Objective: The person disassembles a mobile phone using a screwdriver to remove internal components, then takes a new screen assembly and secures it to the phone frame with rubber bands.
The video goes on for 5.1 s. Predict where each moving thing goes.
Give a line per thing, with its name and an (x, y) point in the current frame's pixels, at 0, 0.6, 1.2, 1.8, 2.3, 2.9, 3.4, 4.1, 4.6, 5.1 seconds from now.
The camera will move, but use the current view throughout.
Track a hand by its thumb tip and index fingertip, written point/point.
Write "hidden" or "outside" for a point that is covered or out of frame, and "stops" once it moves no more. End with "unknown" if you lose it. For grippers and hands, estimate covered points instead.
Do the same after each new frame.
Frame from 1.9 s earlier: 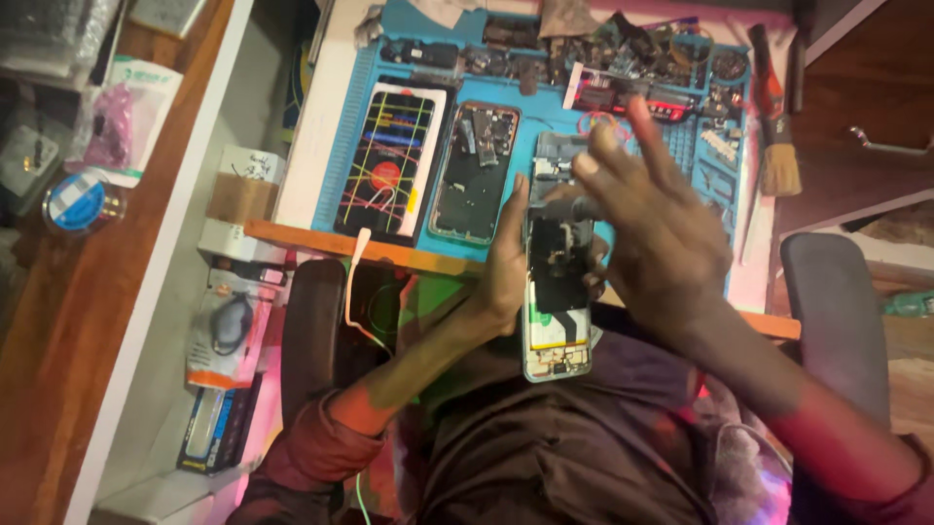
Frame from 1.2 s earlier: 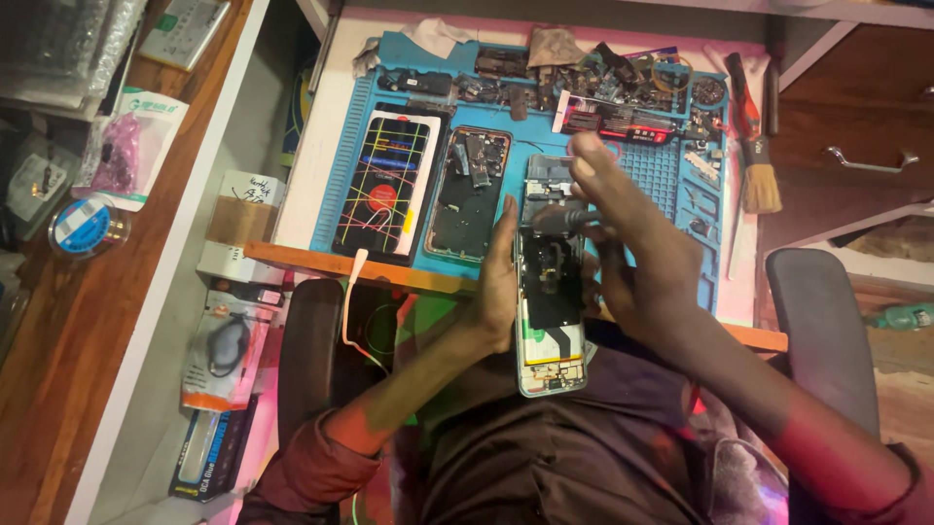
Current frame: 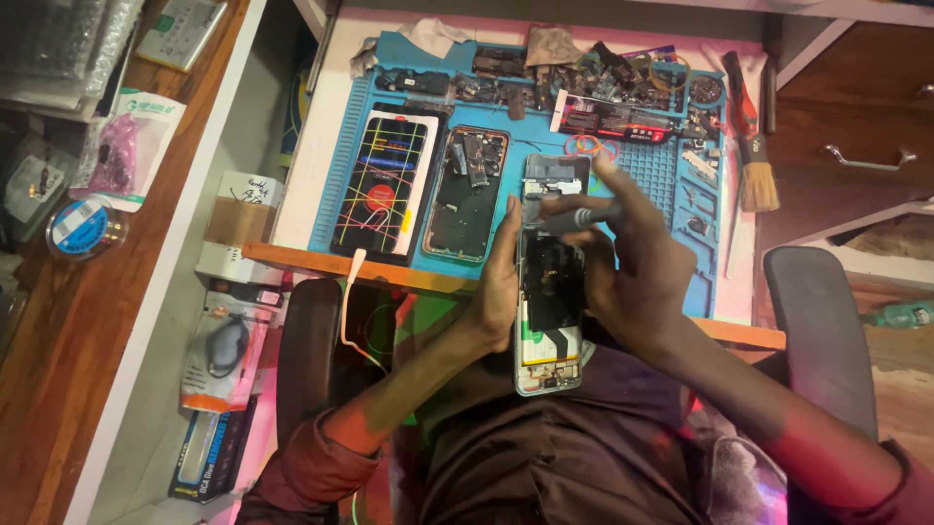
opened phone with light frame and exposed internals: (549, 309) (550, 312) (550, 314) (552, 314) (551, 313) (548, 314) (547, 315) (543, 309) (540, 304) (491, 264)
silver precision screwdriver: (578, 219) (582, 217) (588, 218) (586, 229) (584, 229) (575, 229) (568, 222) (585, 209) (645, 147) (621, 161)
left hand: (505, 201)/(571, 208) (503, 203)/(589, 232) (506, 206)/(592, 240) (509, 201)/(594, 234) (508, 207)/(591, 223) (506, 203)/(587, 233) (506, 206)/(588, 240) (506, 202)/(582, 230) (490, 193)/(568, 224) (429, 172)/(495, 180)
right hand: (589, 226)/(608, 159) (598, 219)/(583, 160) (602, 224)/(597, 162) (615, 206)/(605, 166) (603, 227)/(606, 172) (603, 227)/(592, 173) (581, 219)/(582, 171) (572, 219)/(620, 133) (638, 162)/(638, 115) (617, 164)/(602, 158)

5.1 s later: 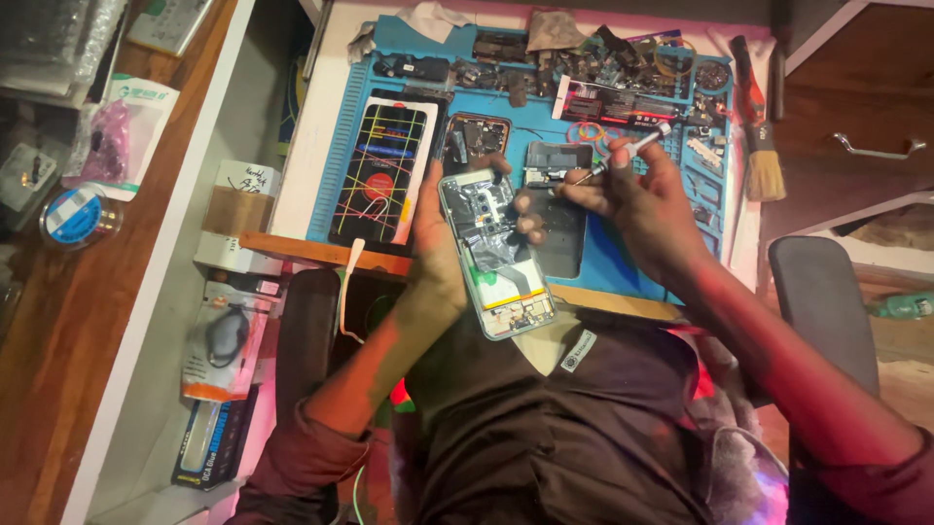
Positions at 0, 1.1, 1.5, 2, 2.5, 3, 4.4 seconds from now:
opened phone with light frame and exposed internals: (496, 254) (515, 266) (515, 267) (509, 256) (501, 250) (502, 251) (566, 186)
silver precision screwdriver: (628, 152) (644, 188) (663, 181) (730, 170) (719, 173) (714, 178) (687, 168)
left hand: (435, 161)/(501, 169) (465, 156)/(562, 178) (466, 156)/(566, 171) (454, 157)/(541, 161) (441, 154)/(524, 148) (445, 154)/(530, 158) (484, 121)/(492, 86)
right hand: (624, 154)/(609, 149) (631, 191)/(670, 198) (657, 174)/(677, 176) (712, 165)/(745, 171) (711, 169)/(742, 167) (738, 138)/(736, 136) (583, 205)/(585, 207)

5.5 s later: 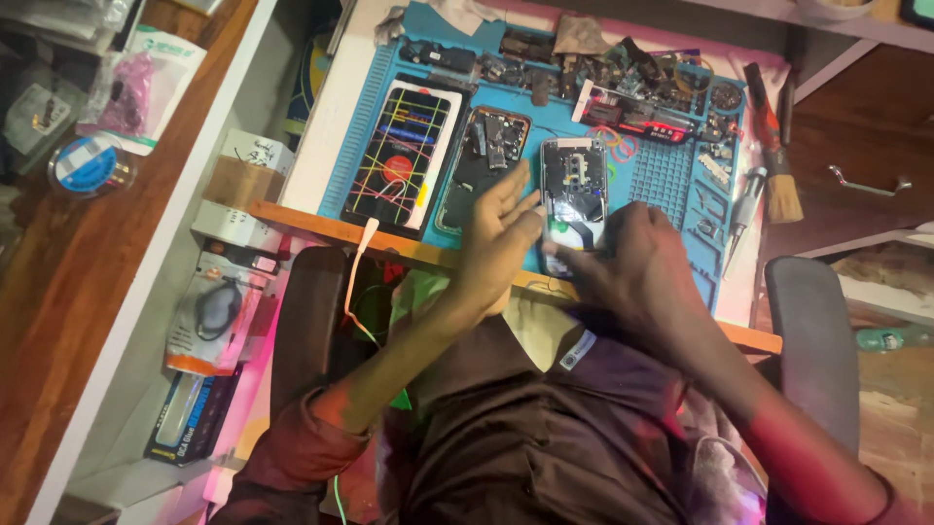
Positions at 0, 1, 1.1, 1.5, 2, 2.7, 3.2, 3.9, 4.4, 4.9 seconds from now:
opened phone with light frame and exposed internals: (574, 201) (607, 141) (617, 96) outside outside outside outside hidden hidden hidden
phone with new screen wrapped in rubber bands: (403, 156) (403, 156) (403, 156) (403, 156) (403, 156) (403, 156) (403, 156) (403, 156) (411, 161) (449, 158)
white charging cable: (347, 302) (347, 302) (347, 302) (347, 302) (347, 302) (347, 302) (347, 302) (347, 302) (347, 302) (478, 362)
left hand: (536, 215)/(523, 160) (523, 196)/(537, 168) (525, 197)/(542, 171) (545, 207)/(567, 203) (547, 208)/(569, 206) (554, 205)/(575, 205) (553, 205)/(574, 203) (442, 182)/(384, 120) (442, 180)/(390, 125) (485, 186)/(461, 125)
right hand: (561, 255)/(617, 242) (605, 214)/(665, 182) (609, 170)/(676, 135) (596, 2)/(658, 6) (579, 58)/outside outside outside (600, 148)/(596, 126) (603, 171)/(591, 148) (547, 281)/(535, 234)

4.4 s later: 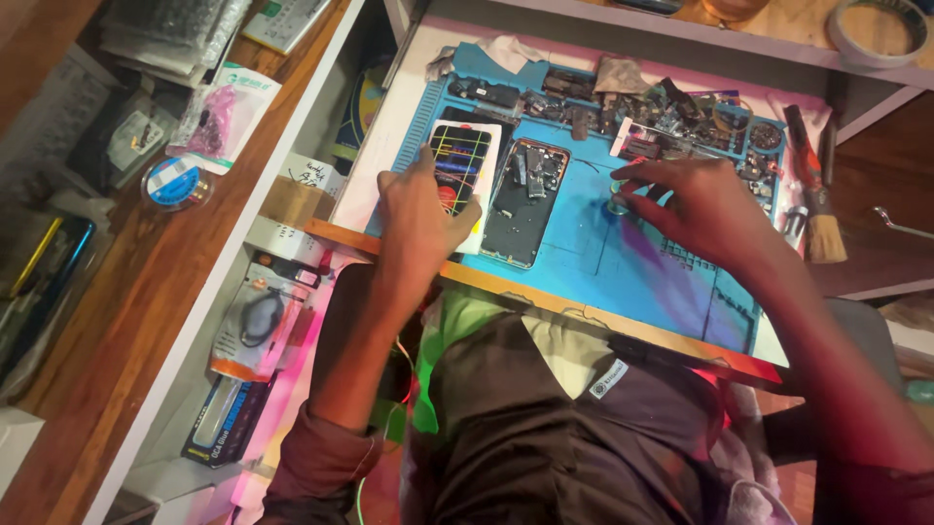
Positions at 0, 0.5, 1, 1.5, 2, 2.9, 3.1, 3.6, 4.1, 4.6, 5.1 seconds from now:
phone with new screen wrapped in rubber bands: (450, 181) (490, 176) (553, 204) (581, 184) (543, 175) (622, 299) (617, 293) (609, 283) (611, 284) (619, 290) (609, 285)
white charging cable: (403, 353) (505, 364) (557, 387) (562, 383) (495, 384) hidden hidden hidden hidden hidden hidden
left hand: (477, 199)/(432, 148) (520, 202)/(500, 149) (471, 161)/(579, 163) (475, 130)/(603, 142) (428, 129)/(547, 112) (573, 265)/(614, 224) (565, 259)/(618, 227) (558, 239)/(616, 216) (562, 238)/(625, 224) (568, 240)/(622, 238) (554, 231)/(635, 233)
right hand: (628, 197)/(617, 176) (574, 290)/(564, 247) (564, 320)/(552, 326) (582, 317)/(558, 312) (556, 379)/(544, 354) (649, 346)/(626, 334) (683, 342)/(663, 270) (615, 358)/(650, 237) (622, 327)/(641, 256) (633, 325)/(735, 205) (600, 371)/(729, 217)

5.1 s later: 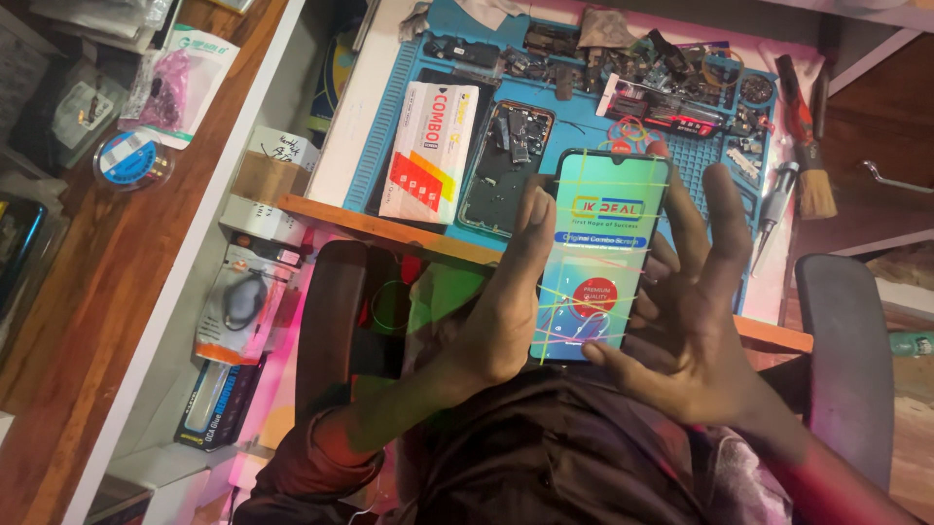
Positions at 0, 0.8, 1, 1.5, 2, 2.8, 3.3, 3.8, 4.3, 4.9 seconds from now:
phone with new screen wrapped in rubber bands: (595, 258) (593, 256) (600, 261) (613, 258) (605, 249) (608, 282) (613, 304) (604, 329) (595, 307) (597, 310)
yellow rubber band: hidden hidden hidden hidden hidden hidden (648, 259) (684, 257) (679, 265) (672, 275)
left hand: (534, 200)/(623, 198) (565, 214)/(600, 180) (590, 246)/(622, 181) (582, 272)/(619, 171) (572, 220)/(606, 159) (580, 235)/(635, 179) (622, 253)/(663, 203) (622, 280)/(648, 335) (601, 256)/(646, 327) (580, 232)/(657, 242)
right hand: (589, 348)/(726, 176) (611, 340)/(740, 164) (644, 316)/(726, 142) (627, 284)/(728, 145) (643, 278)/(724, 140) (633, 247)/(648, 231) (664, 269)/(672, 260) (727, 235)/(745, 269) (709, 224)/(694, 237) (728, 268)/(691, 289)

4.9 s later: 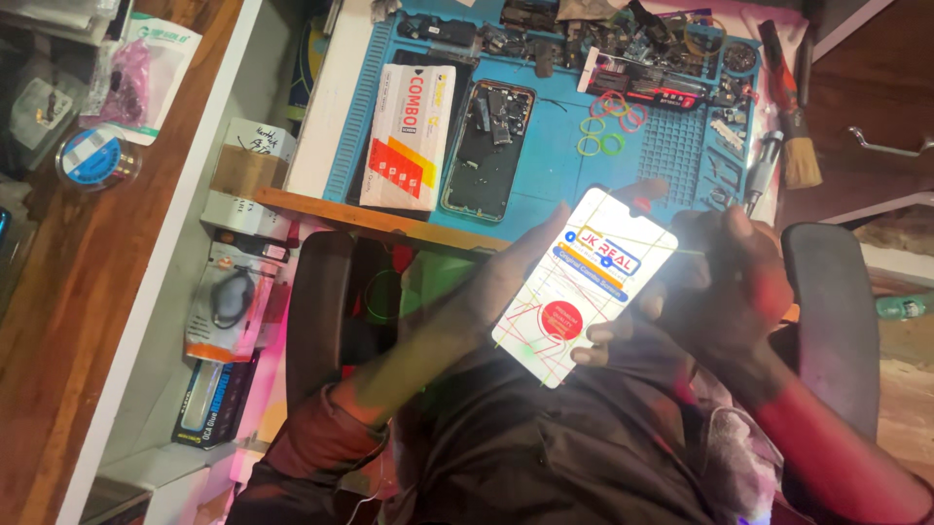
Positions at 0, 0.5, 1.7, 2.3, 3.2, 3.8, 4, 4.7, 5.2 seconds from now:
phone with new screen wrapped in rubber bands: (585, 286) (581, 270) (566, 248) (618, 269) (606, 289) (563, 248) (570, 251) (615, 301) (630, 281)
yellow rubber band: (664, 248) (761, 175) (612, 215) (646, 272) (677, 240) (589, 250) (587, 241) (641, 290) hidden
left hand: (566, 206)/(647, 213) (573, 215)/(620, 260) (524, 187)/(594, 147) (624, 298)/(657, 226) (586, 266)/(641, 271) (528, 192)/(606, 215) (559, 215)/(592, 188) (613, 344)/(683, 237) (627, 334)/(665, 214)
right hand: (722, 238)/(684, 262) (710, 207)/(724, 190) (596, 271)/(594, 226) (693, 285)/(690, 294) (778, 255)/(765, 290) (580, 282)/(580, 262) (581, 277)/(588, 261) (687, 279)/(685, 319) (726, 211)/(715, 261)

